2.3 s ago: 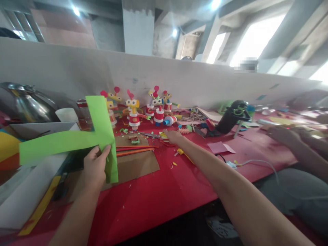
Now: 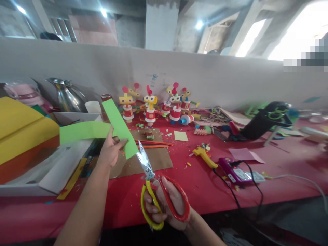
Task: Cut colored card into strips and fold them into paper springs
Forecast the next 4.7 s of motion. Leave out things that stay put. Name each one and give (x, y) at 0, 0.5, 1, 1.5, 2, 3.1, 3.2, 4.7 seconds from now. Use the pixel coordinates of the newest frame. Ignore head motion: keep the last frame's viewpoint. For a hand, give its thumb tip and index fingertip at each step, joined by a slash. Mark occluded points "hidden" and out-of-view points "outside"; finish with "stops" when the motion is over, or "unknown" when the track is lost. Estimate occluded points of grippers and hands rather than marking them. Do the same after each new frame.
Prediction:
scissors with red and yellow handles: (153, 180) (156, 182) (156, 187) (155, 180) (152, 173) (151, 171) (151, 171) (158, 185)
green card strip: (120, 128) (117, 127) (116, 128) (121, 127) (122, 129) (123, 132) (122, 131) (115, 134)
left hand: (129, 139)/(117, 124) (128, 139)/(114, 123) (125, 137)/(112, 123) (129, 139)/(119, 124) (131, 142)/(125, 129) (129, 140)/(128, 136) (128, 138)/(128, 136) (120, 136)/(120, 132)
right hand: (162, 174)/(151, 198) (168, 179)/(159, 198) (168, 186)/(158, 206) (167, 173)/(155, 199) (164, 167)/(147, 179) (161, 165)/(151, 183) (159, 165)/(149, 182) (173, 179)/(161, 205)

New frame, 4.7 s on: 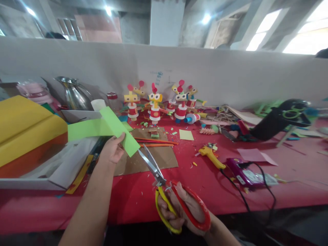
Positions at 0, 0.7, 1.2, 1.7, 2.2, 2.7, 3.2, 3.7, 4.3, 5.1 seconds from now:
scissors with red and yellow handles: (163, 184) (164, 184) (159, 165) (150, 159) (148, 158) stops
green card strip: (120, 132) (121, 132) (129, 132) (124, 133) (125, 135) (128, 135) (128, 137) (128, 142) (130, 148) (133, 153)
left hand: (125, 134)/(126, 131) (126, 134)/(127, 131) (135, 138)/(134, 136) (129, 135)/(130, 132) (129, 136)/(130, 134) (133, 138)/(134, 133) (131, 136)/(131, 135) (128, 135)/(132, 131) (128, 135)/(131, 133) (128, 134)/(130, 133)
right hand: (179, 179)/(167, 204) (178, 180)/(167, 207) (168, 159)/(156, 173) (158, 152)/(151, 169) (155, 152)/(143, 162) (155, 152)/(144, 163) (155, 151)/(145, 164) (156, 153)/(147, 168) (156, 154)/(146, 166) (154, 151)/(145, 165)

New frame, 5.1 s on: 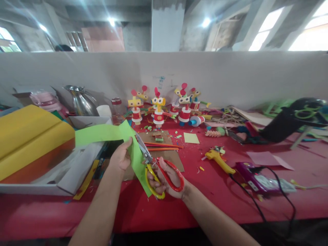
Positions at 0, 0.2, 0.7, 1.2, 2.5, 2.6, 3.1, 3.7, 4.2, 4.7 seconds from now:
scissors with red and yellow handles: (152, 163) (154, 161) (153, 163) (154, 163) (160, 159) (158, 159) (159, 162) (161, 182) (157, 174) (167, 170)
green card strip: (137, 158) (137, 158) (139, 166) (140, 168) (123, 128) (128, 138) (130, 142) (130, 142) (133, 144) (135, 144)
left hand: (132, 139)/(135, 137) (133, 140)/(135, 139) (135, 139)/(138, 137) (137, 142)/(138, 141) (121, 135)/(126, 134) (130, 138)/(129, 137) (131, 140)/(130, 138) (134, 142)/(131, 133) (138, 144)/(136, 135) (142, 146)/(138, 139)
right hand: (160, 156)/(150, 170) (162, 157)/(151, 168) (159, 157)/(146, 166) (163, 157)/(149, 166) (167, 157)/(152, 160) (166, 157)/(152, 160) (167, 160)/(152, 164) (172, 173)/(155, 196) (168, 165)/(150, 176) (180, 163)/(161, 174)

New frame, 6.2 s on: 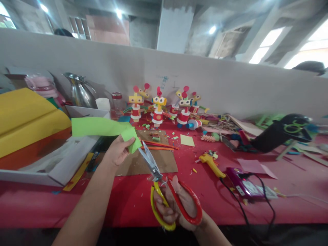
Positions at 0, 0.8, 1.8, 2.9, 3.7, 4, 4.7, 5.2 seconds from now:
scissors with red and yellow handles: (160, 180) (171, 161) (176, 137) (181, 139) stops
green card strip: (132, 139) (134, 139) (127, 132) (147, 145) (145, 184) (144, 185) (143, 184) (149, 182)
left hand: (136, 138)/(135, 133) (138, 141)/(135, 135) (130, 137)/(127, 137) (133, 133)/(129, 130) (159, 188)/(163, 185) (158, 189)/(163, 188) (153, 188)/(151, 189) (132, 186)/(125, 189)
right hand: (176, 172)/(160, 200) (181, 160)/(163, 167) (182, 136)/(178, 133) (164, 147)/(164, 147) (185, 186)/(180, 186) (184, 189)/(178, 189) (173, 187)/(174, 189) (178, 186)/(184, 188)

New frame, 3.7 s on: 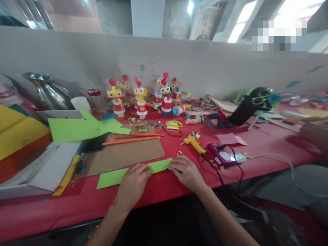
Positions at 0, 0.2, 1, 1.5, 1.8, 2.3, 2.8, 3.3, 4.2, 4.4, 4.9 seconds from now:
green card strip: (134, 174) (134, 174) (133, 174) (139, 171) (135, 172) (136, 173) (136, 151) (128, 154) (126, 158) (128, 156) (128, 152)
left hand: (148, 174)/(152, 171) (147, 175)/(151, 173) (142, 175)/(141, 176) (123, 178)/(117, 182) (110, 179)/(104, 183) (101, 182)/(97, 183) (115, 155)/(118, 152) (148, 152)/(145, 154) (148, 158)/(147, 158) (147, 159)/(147, 157) (142, 155)/(144, 154)
right hand: (170, 167)/(167, 168) (170, 170)/(166, 171) (161, 170)/(162, 172) (166, 169)/(171, 169) (166, 168)/(172, 169) (170, 167)/(171, 163) (160, 149)/(158, 142) (158, 149)/(156, 140) (159, 151)/(154, 155) (159, 152)/(156, 155) (155, 152)/(154, 155)

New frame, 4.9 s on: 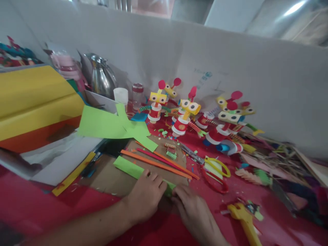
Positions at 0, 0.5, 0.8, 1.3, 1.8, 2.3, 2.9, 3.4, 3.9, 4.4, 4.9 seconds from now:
green card strip: (143, 175) (148, 181) (148, 181) (145, 179) (142, 179) (154, 186) (151, 181) (149, 182) (150, 182) (154, 181) (161, 190)
left hand: (159, 194)/(161, 192) (147, 186)/(146, 187) (132, 175)/(131, 178) (122, 166)/(118, 169) (137, 192)/(152, 185) (130, 185)/(134, 177) (128, 173)/(129, 173) (120, 179)/(127, 179) (129, 196)/(135, 178) (129, 196)/(130, 178) (128, 211)/(131, 195)
right hand: (178, 199)/(174, 202) (175, 201)/(174, 206) (174, 201)/(173, 203) (175, 201)/(173, 201) (176, 206)/(168, 202) (183, 221)/(176, 203) (160, 190)/(161, 191) (181, 200)/(180, 202) (188, 204)/(188, 207) (200, 198)/(195, 195) (197, 219)/(197, 220)

